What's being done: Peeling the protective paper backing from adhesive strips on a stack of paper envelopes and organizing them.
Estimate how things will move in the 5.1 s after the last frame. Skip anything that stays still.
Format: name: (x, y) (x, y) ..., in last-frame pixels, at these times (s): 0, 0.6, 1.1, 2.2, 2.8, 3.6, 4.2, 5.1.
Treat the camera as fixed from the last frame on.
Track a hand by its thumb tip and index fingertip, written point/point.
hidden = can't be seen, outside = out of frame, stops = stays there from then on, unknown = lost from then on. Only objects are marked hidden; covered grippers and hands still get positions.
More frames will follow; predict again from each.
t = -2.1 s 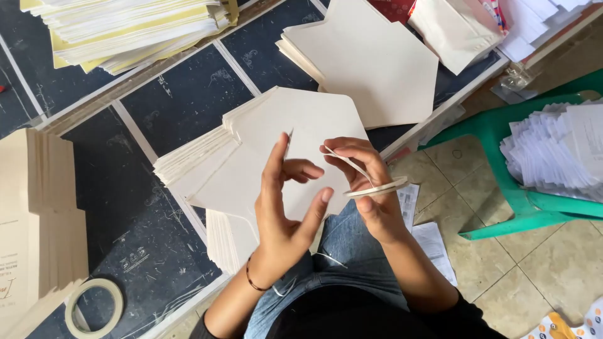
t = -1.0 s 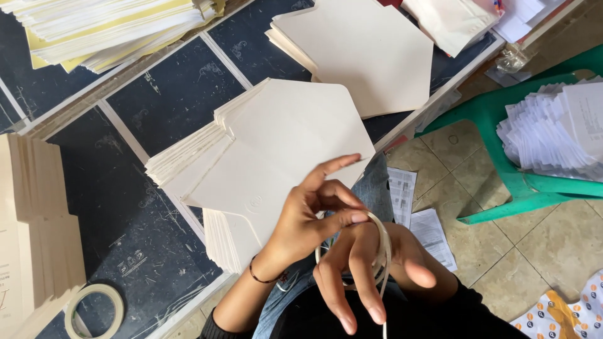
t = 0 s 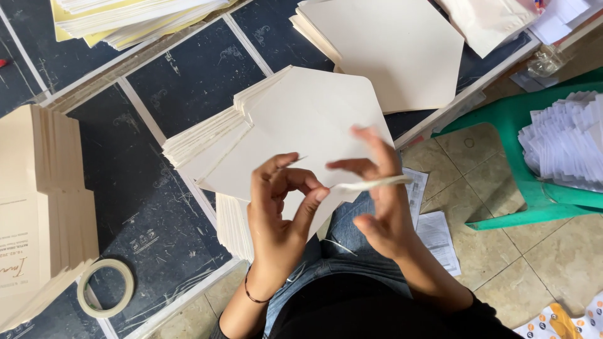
thin white double-sided tape roll: (375, 183) (402, 168) (319, 225) (296, 217) (294, 204) (350, 265) (349, 223) (319, 214)
small metal cutter blade: (298, 158) (272, 164) (280, 182) (252, 179) (277, 143) (304, 217) (233, 213) (222, 200)
left hand: (323, 191)/(293, 159) (293, 205)/(271, 163) (302, 208)/(276, 180) (275, 199)/(248, 178) (294, 171)/(271, 144) (317, 245)/(286, 214) (306, 258)/(228, 221) (243, 226)/(213, 201)
right hand: (362, 222)/(366, 135) (404, 186)/(360, 209) (408, 186)/(392, 190) (454, 119)/(456, 111) (340, 200)/(296, 231) (336, 266)/(323, 230) (316, 221)/(316, 217) (284, 222)/(289, 230)

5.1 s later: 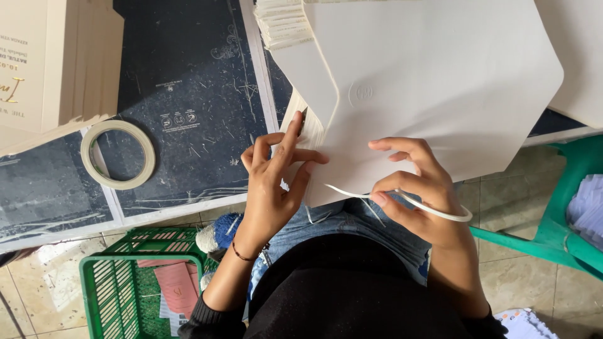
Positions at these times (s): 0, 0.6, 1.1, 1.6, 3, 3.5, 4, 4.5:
thin white double-sided tape roll: (433, 203) (429, 201) (478, 192) (472, 195) (388, 205) (425, 207) (470, 193) (499, 207)
small metal cutter blade: (302, 121) (300, 121) (303, 120) (338, 126) (325, 135) (318, 140) (385, 137) (433, 129)
cream unfolded envelope: (424, 85) (424, 85) (424, 85) (424, 85) (424, 85) (424, 85) (424, 85) (475, 53)
cream unfolded envelope: hidden hidden hidden hidden (429, 160) (429, 160) (429, 160) (459, 138)
left hand: (309, 163)/(296, 119) (320, 172)/(297, 118) (321, 171)/(300, 117) (353, 169)/(339, 120) (313, 167)/(325, 129) (321, 172)/(315, 132) (372, 171)/(387, 136) (410, 148)/(436, 124)
right hand: (378, 190)/(375, 198) (377, 177)/(377, 184) (427, 165)/(437, 167) (418, 166)/(434, 177) (335, 177)/(340, 180) (378, 170)/(390, 175) (419, 163)/(435, 168) (459, 154)/(463, 155)

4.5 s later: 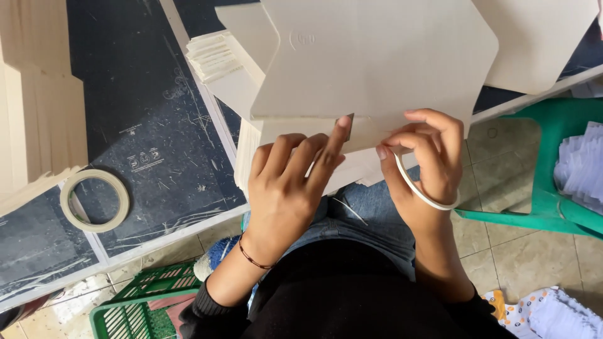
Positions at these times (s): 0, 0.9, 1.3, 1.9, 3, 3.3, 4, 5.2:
thin white double-sided tape roll: (426, 183) (363, 197) (339, 206) (416, 175) (375, 204) (340, 209) (351, 208) (403, 170)
small metal cutter blade: (348, 124) (285, 134) (270, 152) (336, 146) (242, 172) (236, 178) (250, 170) (348, 131)
cream unfolded envelope: (377, 52) (391, 63) stops
cream unfolded envelope: hidden hidden hidden hidden (346, 168) (337, 159) (337, 159) (351, 118)
left hand: (337, 145)/(344, 119) (277, 162)/(282, 128) (280, 185)/(265, 147) (329, 174)/(333, 145) (249, 199)/(232, 170) (248, 200)/(229, 175) (266, 196)/(242, 164) (323, 159)/(344, 135)
right hand: (383, 142)/(386, 142) (314, 180)/(317, 179) (290, 182)/(295, 180) (372, 160)/(385, 160) (320, 189)/(322, 182) (291, 199)/(292, 191) (306, 187)/(312, 185) (359, 152)/(361, 152)

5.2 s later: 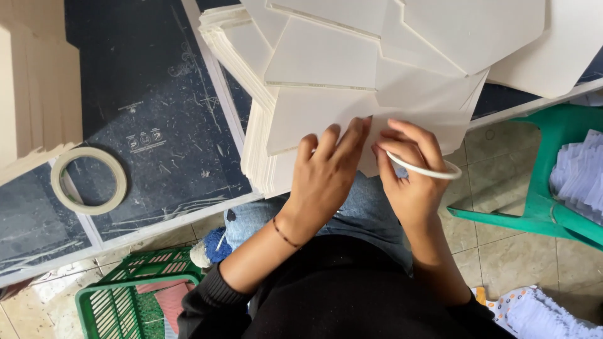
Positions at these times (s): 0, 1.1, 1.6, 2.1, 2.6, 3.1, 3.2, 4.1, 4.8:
thin white double-sided tape roll: (424, 166) (425, 167) (448, 163) (420, 192) (330, 193) (422, 172) (427, 169) (435, 162) (480, 141)
small metal cutter blade: (367, 121) (271, 157) (372, 131) (368, 127) (270, 155) (270, 155) (275, 155) (356, 136) (264, 135)
cream unfolded envelope: (372, 108) (372, 116) (383, 99) (372, 84) hidden hidden hidden hidden hidden
bunch of taped cream envelopes: hidden hidden hidden hidden (378, 69) (378, 69) (378, 69) (378, 69) (421, 35)
left hand: (339, 149)/(363, 125) (278, 185)/(265, 150) (355, 158)/(368, 135) (339, 150)/(363, 130) (270, 183)/(265, 149) (279, 185)/(266, 148) (280, 184)/(271, 150) (340, 156)/(351, 139) (304, 160)/(256, 134)
right hand: (378, 144)/(380, 145) (373, 160)/(385, 161) (393, 146)/(401, 147) (372, 161)/(376, 165) (283, 187)/(286, 187) (367, 164)/(382, 164) (377, 158)/(391, 159) (387, 143)/(391, 145) (461, 90)/(453, 92)

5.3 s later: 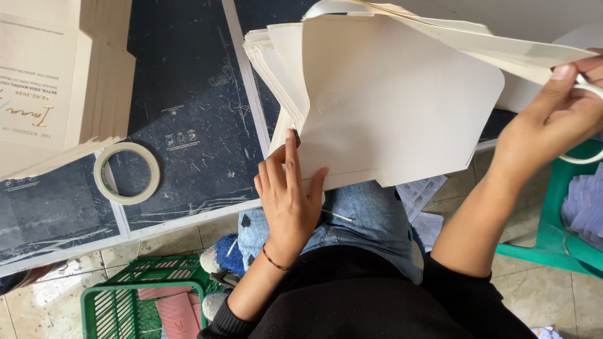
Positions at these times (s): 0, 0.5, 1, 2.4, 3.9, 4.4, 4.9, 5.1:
thin white double-sided tape roll: (582, 122) hidden hidden (417, 138) (412, 197) (444, 176) (448, 162) (457, 169)
small metal cutter blade: (295, 137) (297, 139) (294, 139) (352, 116) (300, 144) (367, 153) (373, 137) (350, 116)
bunch of taped cream envelopes: (471, 33) (484, 7) outside outside stops
cream unfolded envelope: (396, 104) (393, 105) (384, 112) (393, 73) (410, 70) stops
cream unfolded envelope: hidden hidden hidden hidden (389, 149) (389, 149) (395, 127) (400, 132)
left hand: (323, 164)/(289, 135) (321, 165)/(290, 136) (317, 167)/(286, 137) (334, 151)/(348, 115) (304, 178)/(296, 139) (355, 179)/(365, 150) (356, 150)/(370, 134) (343, 142)/(346, 115)
right hand: (571, 72)/(560, 78) (602, 51)/(584, 49) outside/(592, 24) (379, 115)/(383, 114) (366, 176)/(379, 174) (401, 168)/(414, 173) (403, 149)/(407, 148) (394, 163)/(409, 153)

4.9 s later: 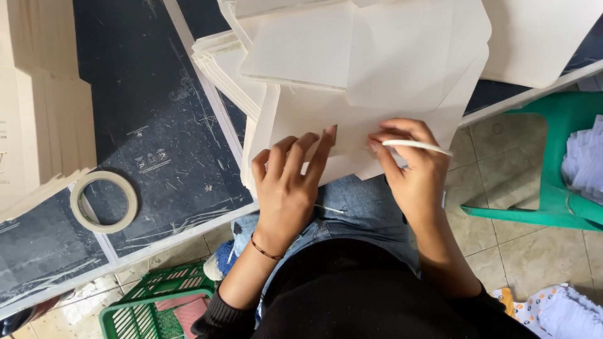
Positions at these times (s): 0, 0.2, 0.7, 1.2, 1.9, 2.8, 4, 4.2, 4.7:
thin white double-sided tape roll: (416, 148) (425, 154) (500, 109) (445, 103) (427, 128) (343, 202) (431, 180) (413, 156) (404, 183)
small metal cutter blade: (334, 134) (304, 116) (247, 114) (267, 135) (370, 100) (287, 154) (360, 97) (344, 124) (333, 126)
cream unfolded envelope: (358, 118) (362, 123) (392, 4) (369, 71) (380, 76) (386, 66) stops
cream unfolded envelope: hidden hidden hidden hidden hidden (375, 135) (384, 115) (373, 111) (369, 113)
left hand: (318, 149)/(329, 131) (303, 143)/(296, 117) (283, 141)/(241, 112) (288, 162)/(256, 133) (381, 165)/(366, 98) (295, 186)/(280, 148) (325, 118)/(354, 103) (314, 146)/(340, 117) (306, 148)/(329, 126)
right hand: (370, 139)/(374, 138) (362, 156)/(374, 143) (464, 69)/(475, 72) (397, 87)/(403, 88) (382, 105)/(387, 108) (302, 186)/(306, 184) (398, 140)/(401, 137) (376, 129)/(373, 125) (358, 156)/(357, 151)

